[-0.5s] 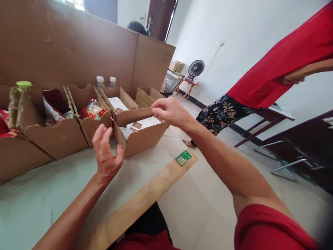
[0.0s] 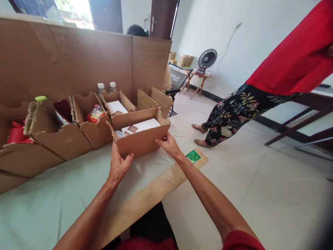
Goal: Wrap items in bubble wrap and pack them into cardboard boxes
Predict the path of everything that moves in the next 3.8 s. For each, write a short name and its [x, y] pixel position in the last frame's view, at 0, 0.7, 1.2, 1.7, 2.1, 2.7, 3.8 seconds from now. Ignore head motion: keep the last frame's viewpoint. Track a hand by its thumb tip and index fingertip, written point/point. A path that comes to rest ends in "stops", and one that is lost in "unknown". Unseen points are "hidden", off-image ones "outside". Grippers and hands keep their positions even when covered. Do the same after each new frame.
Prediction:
open cardboard box with white carton: [139, 135] [114, 142] [57, 150] [158, 146] [163, 149] [162, 134] [143, 112]
left hand: [133, 152]/[124, 138] [79, 185]/[65, 161] [47, 189]/[31, 171] [143, 167]/[136, 149] [140, 155]/[139, 148] [143, 148]/[136, 136] [141, 150]/[140, 138]
right hand: [154, 140]/[156, 131] [127, 160]/[135, 138] [92, 163]/[106, 141] [174, 153]/[175, 143] [182, 173]/[188, 149] [164, 152]/[185, 138] [143, 134]/[145, 123]

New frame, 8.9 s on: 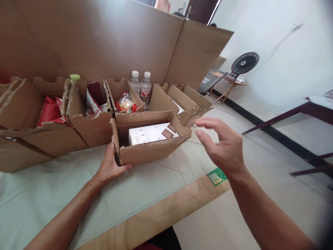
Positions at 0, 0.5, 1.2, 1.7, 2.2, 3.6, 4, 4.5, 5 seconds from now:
white carton with brown squares: [153, 134] [150, 131] [147, 126] stops
short bubble wrap sheet: hidden hidden outside [16, 234] [96, 226] [22, 230] [22, 230] [23, 227] outside
long bubble wrap strip: hidden hidden outside outside outside outside outside [76, 212] [79, 208]
right hand: [188, 131]/[185, 124] [169, 153]/[170, 141] [133, 198]/[136, 182] [75, 215]/[86, 186] [97, 228]/[96, 208] [77, 202]/[81, 198] [78, 208]/[81, 197] [75, 211]/[80, 190] [80, 204]/[84, 186]

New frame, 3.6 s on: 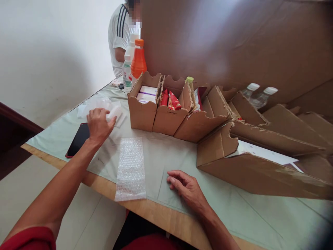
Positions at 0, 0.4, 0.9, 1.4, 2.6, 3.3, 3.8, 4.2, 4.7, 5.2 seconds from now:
open cardboard box with white carton: [260, 161] [260, 161] [260, 161] [260, 161] [260, 161] [260, 161] [254, 170] [250, 165] [252, 161] [252, 161]
white carton with brown squares: [265, 154] [265, 154] [265, 154] [265, 154] [265, 154] [265, 154] [260, 162] [251, 154] [249, 148] [249, 148]
short bubble wrap sheet: [131, 168] [131, 168] [129, 168] [102, 131] [120, 130] stops
long bubble wrap strip: [112, 113] [113, 115] [177, 189] [173, 186] [205, 203] [211, 218] [221, 209] [221, 209] [199, 200] [199, 203]
left hand: [111, 116]/[110, 114] [111, 123]/[109, 112] [125, 159]/[121, 157] [100, 122]/[99, 123] [193, 210]/[221, 199] [164, 182]/[159, 173] [216, 182]/[209, 156] [213, 184]/[210, 156] [183, 212]/[186, 201] [159, 185]/[151, 182]
right hand: [169, 180]/[165, 177] [172, 186]/[167, 177] [180, 188]/[175, 173] [177, 184]/[173, 171] [225, 231]/[222, 237] [284, 232]/[282, 233] [282, 204]/[285, 192] [280, 200]/[277, 188] [224, 228]/[217, 213] [243, 217]/[241, 212]

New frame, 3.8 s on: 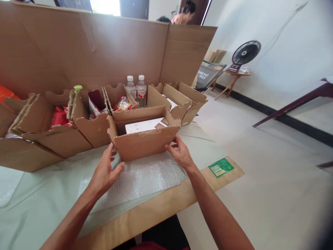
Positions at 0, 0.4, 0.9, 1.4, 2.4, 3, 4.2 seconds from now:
long bubble wrap strip: [133, 181] [133, 181] [123, 185] [126, 186] [111, 213] [107, 188] [103, 189]
left hand: [123, 163]/[116, 144] [124, 165]/[115, 144] [108, 210]/[114, 195] [80, 205]/[77, 208] [95, 165]/[96, 150] [98, 217]/[97, 200] [100, 219]/[97, 205]
right hand: [166, 145]/[168, 136] [166, 143]/[166, 135] [149, 188]/[144, 181] [160, 168]/[159, 165] [135, 247]/[126, 233] [140, 216]/[137, 211] [119, 213]/[112, 210]

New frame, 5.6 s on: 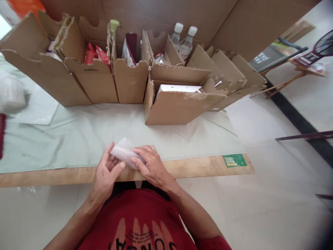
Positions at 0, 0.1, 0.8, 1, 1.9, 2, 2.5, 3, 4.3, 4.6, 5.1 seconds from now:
open cardboard box with white carton: [181, 97] [181, 97] [181, 97] [181, 97] [181, 97] [181, 97] [181, 97] [181, 97] [181, 97] [181, 97] [180, 106]
white carton with brown squares: [180, 89] [180, 89] [180, 89] [180, 89] [180, 89] [180, 89] [180, 89] [180, 89] [180, 89] [180, 89] [190, 99]
long bubble wrap strip: [126, 153] [127, 153] [139, 161] [140, 164] [176, 148] [202, 133] [175, 87] [166, 86] [159, 100] [158, 100] [151, 104]
left hand: [122, 159]/[113, 143] [124, 157]/[114, 141] [138, 165]/[138, 157] [144, 170]/[146, 165] [148, 135]/[149, 130] [147, 130]/[148, 128] [146, 132]/[149, 132] [146, 132]/[150, 132] [146, 132]/[150, 132] [145, 125]/[142, 113] [160, 124]/[152, 109]
right hand: [132, 156]/[128, 151] [132, 158]/[129, 154] [149, 160]/[149, 152] [147, 171]/[145, 154] [197, 151]/[192, 143] [229, 132]/[222, 120] [187, 79]/[189, 79] [176, 75]/[172, 75] [165, 87]/[163, 89] [237, 94]/[231, 93] [199, 118]/[203, 105]

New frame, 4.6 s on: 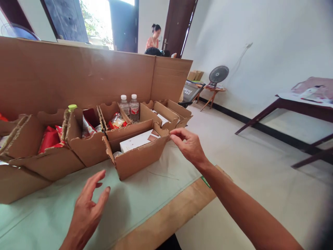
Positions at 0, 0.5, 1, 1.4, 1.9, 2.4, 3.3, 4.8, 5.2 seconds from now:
open cardboard box with white carton: [138, 149] [136, 156] [135, 170] [140, 173] [129, 183] [164, 160] [157, 149] [141, 127] [141, 125]
white carton with brown squares: [139, 141] [141, 148] [139, 169] [140, 170] [134, 176] [167, 155] [162, 145] [140, 120] [141, 119]
long bubble wrap strip: [118, 155] [112, 161] [99, 187] [107, 187] [97, 189] hidden hidden hidden hidden
left hand: [109, 186]/[105, 172] [122, 181]/[113, 167] [108, 208]/[95, 189] [113, 210]/[103, 191] [108, 217]/[98, 202] [134, 180]/[124, 164] [133, 188]/[133, 175] [134, 189]/[135, 179] [132, 186]/[134, 177]
right hand: [167, 137]/[165, 135] [153, 161]/[155, 146] [151, 179]/[153, 160] [156, 185]/[160, 168] [168, 208]/[160, 157] [169, 189]/[193, 163] [154, 170]/[182, 157] [139, 155]/[144, 143] [121, 137]/[117, 126]

